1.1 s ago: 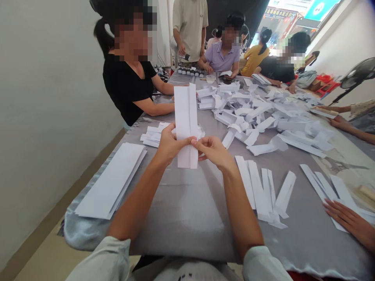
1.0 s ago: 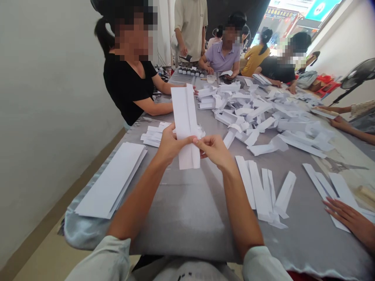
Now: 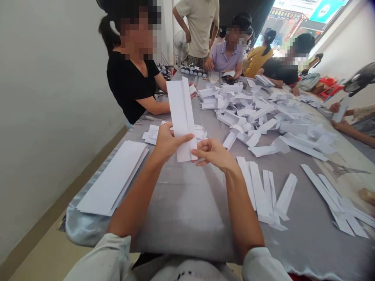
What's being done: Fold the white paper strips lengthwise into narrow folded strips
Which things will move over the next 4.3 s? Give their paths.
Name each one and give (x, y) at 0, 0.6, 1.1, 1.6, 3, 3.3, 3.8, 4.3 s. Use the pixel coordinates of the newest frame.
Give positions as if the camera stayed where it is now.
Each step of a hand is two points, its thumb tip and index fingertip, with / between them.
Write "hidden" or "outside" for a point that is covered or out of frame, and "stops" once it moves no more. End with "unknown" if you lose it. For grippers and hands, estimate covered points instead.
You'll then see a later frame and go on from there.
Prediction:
white paper strip: (182, 120) (184, 124) (183, 122) (201, 111) (204, 131) (207, 116) (201, 129) (203, 144)
left hand: (196, 136)/(188, 128) (196, 141)/(187, 125) (196, 132)/(186, 122) (201, 149)/(199, 139) (179, 155)/(177, 152) (175, 124)/(175, 122) (177, 119)/(174, 115) (196, 130)/(200, 124)
right hand: (188, 151)/(196, 153) (189, 150)/(196, 147) (186, 162)/(196, 161) (196, 137)/(197, 150) (239, 119)/(240, 128) (244, 122)/(249, 125) (251, 126)/(252, 122) (204, 137)/(208, 132)

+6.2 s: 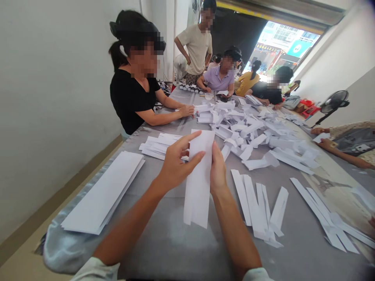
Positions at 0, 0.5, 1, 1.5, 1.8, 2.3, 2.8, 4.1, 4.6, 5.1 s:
white paper strip: (199, 178) (192, 176) (191, 175) (192, 168) (191, 171) (192, 165) (192, 166) (190, 188) (192, 185) (191, 182)
left hand: (204, 155)/(202, 132) (204, 149)/(192, 138) (196, 142)/(192, 130) (199, 142)/(193, 139) (201, 145)/(191, 134) (209, 152)/(194, 129) (196, 141)/(198, 137) (209, 151)/(203, 144) (203, 147)/(202, 149) (203, 146)/(199, 153)
right hand: (214, 141)/(201, 139) (207, 145)/(195, 143) (204, 147)/(195, 142) (202, 150)/(196, 144) (202, 149)/(196, 140) (203, 148)/(194, 144) (202, 148)/(195, 147) (209, 143)/(207, 149) (204, 145)/(201, 156) (202, 145)/(202, 156)

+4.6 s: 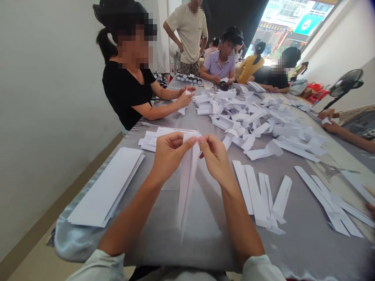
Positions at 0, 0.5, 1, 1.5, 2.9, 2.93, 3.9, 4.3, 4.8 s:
white paper strip: (188, 178) (188, 175) (188, 173) (188, 172) (188, 163) (189, 164) (194, 158) stops
left hand: (198, 138)/(198, 141) (199, 137)/(195, 145) (193, 132)/(190, 142) (194, 133)/(189, 146) (195, 137)/(193, 144) (196, 138)/(193, 145) (201, 144)/(195, 151) (200, 143)/(196, 150) (198, 141)/(198, 145)
right hand: (200, 136)/(198, 148) (198, 137)/(199, 148) (194, 138)/(199, 153) (193, 140)/(199, 154) (194, 138)/(200, 154) stops

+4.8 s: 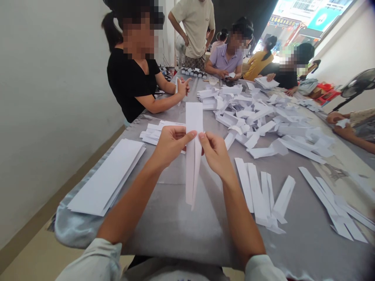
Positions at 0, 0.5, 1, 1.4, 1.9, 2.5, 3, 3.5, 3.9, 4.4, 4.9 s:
white paper strip: (193, 151) (194, 148) (194, 143) (193, 141) (192, 138) (192, 136) (191, 133) (190, 131) (188, 130) (185, 126) (186, 126)
left hand: (201, 133)/(200, 138) (202, 135)/(200, 138) (202, 134)/(201, 136) (202, 135)/(200, 135) (199, 134)/(197, 133) (200, 135)/(198, 136) (199, 132)/(198, 131) (201, 139)/(197, 131) (200, 141)/(194, 129) (198, 137)/(190, 125) (203, 141)/(191, 124)
right hand: (200, 132)/(204, 148) (200, 132)/(204, 148) (199, 134)/(203, 149) (198, 136)/(200, 149) (197, 137)/(203, 153) (196, 139)/(203, 153) (196, 139)/(204, 154) (196, 141)/(203, 156) (197, 144)/(204, 157) (197, 146)/(209, 158) (198, 145)/(210, 158)

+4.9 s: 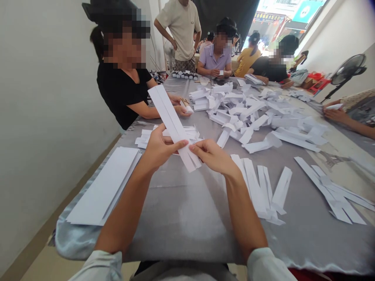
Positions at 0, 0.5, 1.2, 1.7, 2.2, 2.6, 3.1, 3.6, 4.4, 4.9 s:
white paper strip: (175, 129) (172, 126) (163, 114) (200, 184) (199, 196) stops
left hand: (192, 142)/(181, 127) (192, 142)/(180, 126) (188, 134)/(179, 124) (197, 169)/(201, 169) (180, 190)/(195, 179) (181, 191)/(195, 184) (181, 192)/(195, 185) (196, 196)/(194, 182) (193, 163)/(186, 163) (204, 198)/(189, 189)
right hand: (188, 146)/(202, 158) (188, 148)/(198, 162) (192, 150)/(196, 161) (206, 186)/(195, 183) (216, 226)/(194, 203) (205, 209)/(193, 198) (194, 235)/(197, 235) (195, 254)/(194, 243) (194, 251)/(191, 234) (196, 248)/(190, 233)

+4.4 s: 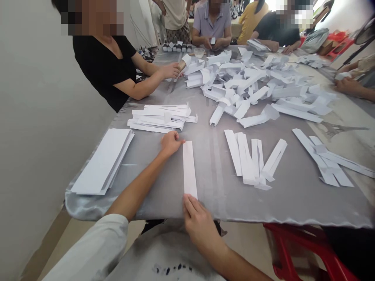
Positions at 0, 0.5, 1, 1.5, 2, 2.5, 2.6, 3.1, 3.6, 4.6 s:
left hand: (184, 141)/(177, 141) (193, 171)/(179, 163) (196, 169)/(184, 165) (194, 152)/(184, 152) (194, 146)/(181, 148) (193, 137)/(183, 142) (193, 136)/(183, 142) (192, 136)/(185, 144) (193, 136)/(185, 144) (187, 131)/(178, 138)
right hand: (185, 213)/(182, 201) (187, 211)/(182, 200) (189, 212)/(181, 201) (190, 213)/(181, 201) (190, 213)/(181, 200) (190, 213)/(182, 199) (190, 213)/(181, 200) (195, 170)/(188, 158) (199, 204)/(190, 187) (203, 205)/(197, 205)

